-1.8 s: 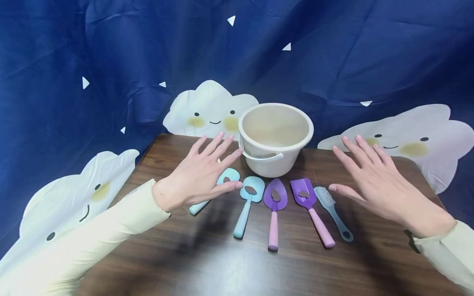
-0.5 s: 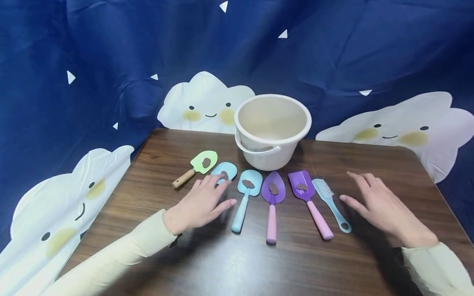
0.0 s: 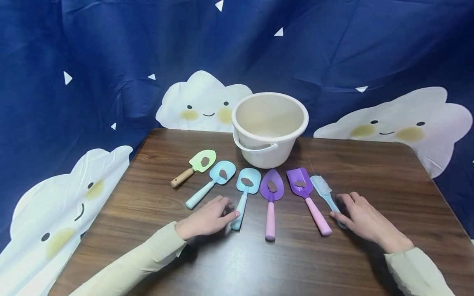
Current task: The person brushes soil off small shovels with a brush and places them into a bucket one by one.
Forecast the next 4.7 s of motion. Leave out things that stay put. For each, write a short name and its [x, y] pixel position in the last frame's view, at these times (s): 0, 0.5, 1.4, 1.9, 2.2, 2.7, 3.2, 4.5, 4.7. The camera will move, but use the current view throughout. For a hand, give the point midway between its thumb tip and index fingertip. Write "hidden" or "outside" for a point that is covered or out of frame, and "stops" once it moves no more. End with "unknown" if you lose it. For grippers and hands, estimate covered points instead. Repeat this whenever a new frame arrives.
light blue cleaning brush: [330, 201] [330, 201] [333, 193] [337, 182] [330, 179] [306, 181] [276, 184] [258, 191] [257, 190]
left hand: [241, 210] [243, 212] [247, 213] [248, 210] [247, 210] [246, 216] [246, 219] [248, 224] [248, 225]
right hand: [339, 205] [343, 208] [345, 205] [351, 192] [346, 188] [323, 186] [293, 187] [275, 193] [274, 193]

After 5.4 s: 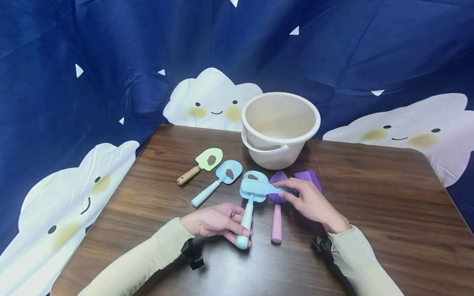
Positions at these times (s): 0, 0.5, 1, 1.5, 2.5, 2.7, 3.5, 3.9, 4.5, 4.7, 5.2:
light blue cleaning brush: [267, 188] [267, 187] [268, 182] [270, 175] [267, 190] [266, 190] [275, 174] [269, 185] [269, 186] [272, 180] [274, 178]
right hand: [282, 190] [281, 188] [282, 183] [284, 176] [281, 193] [280, 194] [289, 178] [284, 187] [283, 189] [286, 184] [288, 182]

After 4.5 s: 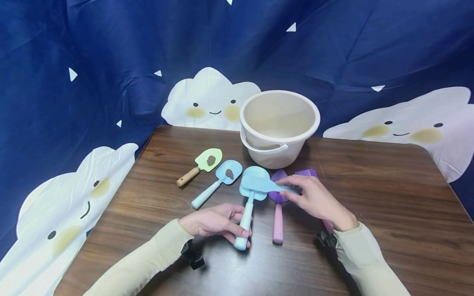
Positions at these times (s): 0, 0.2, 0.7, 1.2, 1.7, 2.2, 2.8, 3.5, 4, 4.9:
light blue cleaning brush: [269, 186] [271, 180] [274, 178] [268, 191] [269, 182] [276, 172] [267, 192] [276, 177] [269, 184] [274, 177]
right hand: [284, 188] [286, 183] [288, 182] [284, 194] [284, 185] [291, 176] [284, 194] [290, 180] [285, 188] [288, 181]

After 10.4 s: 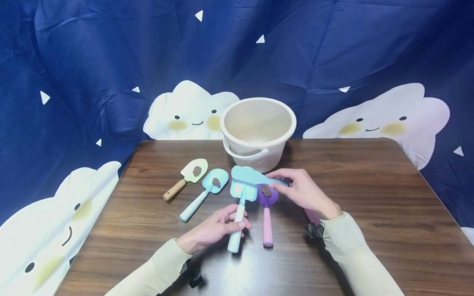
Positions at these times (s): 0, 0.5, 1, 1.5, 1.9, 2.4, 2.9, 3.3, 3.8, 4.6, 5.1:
light blue cleaning brush: [260, 178] [264, 177] [261, 191] [263, 186] [271, 175] [258, 186] [259, 185] [266, 177] [263, 192] [271, 178] [276, 178]
left hand: [252, 221] [250, 221] [250, 220] [251, 222] [251, 224] [252, 225] [253, 229] [252, 228] [251, 223] [248, 228] [239, 230]
right hand: [273, 182] [276, 180] [276, 192] [277, 188] [283, 179] [271, 190] [270, 189] [279, 181] [277, 195] [285, 183] [289, 183]

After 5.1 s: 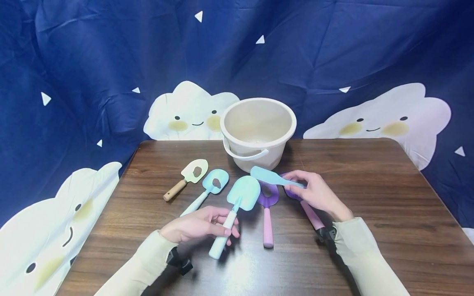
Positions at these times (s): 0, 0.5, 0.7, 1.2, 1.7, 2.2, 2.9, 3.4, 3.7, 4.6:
light blue square-bladed shovel: [233, 214] [230, 186] [231, 175] [236, 158] [237, 149] [240, 142] [265, 126] stops
light blue cleaning brush: [276, 178] [276, 182] [276, 183] [276, 183] [276, 183] [277, 183] [283, 180] [285, 180] [285, 181] [289, 181]
left hand: [239, 230] [240, 202] [239, 189] [245, 167] [244, 153] [242, 143] [251, 199] [266, 224] [271, 225] [272, 233]

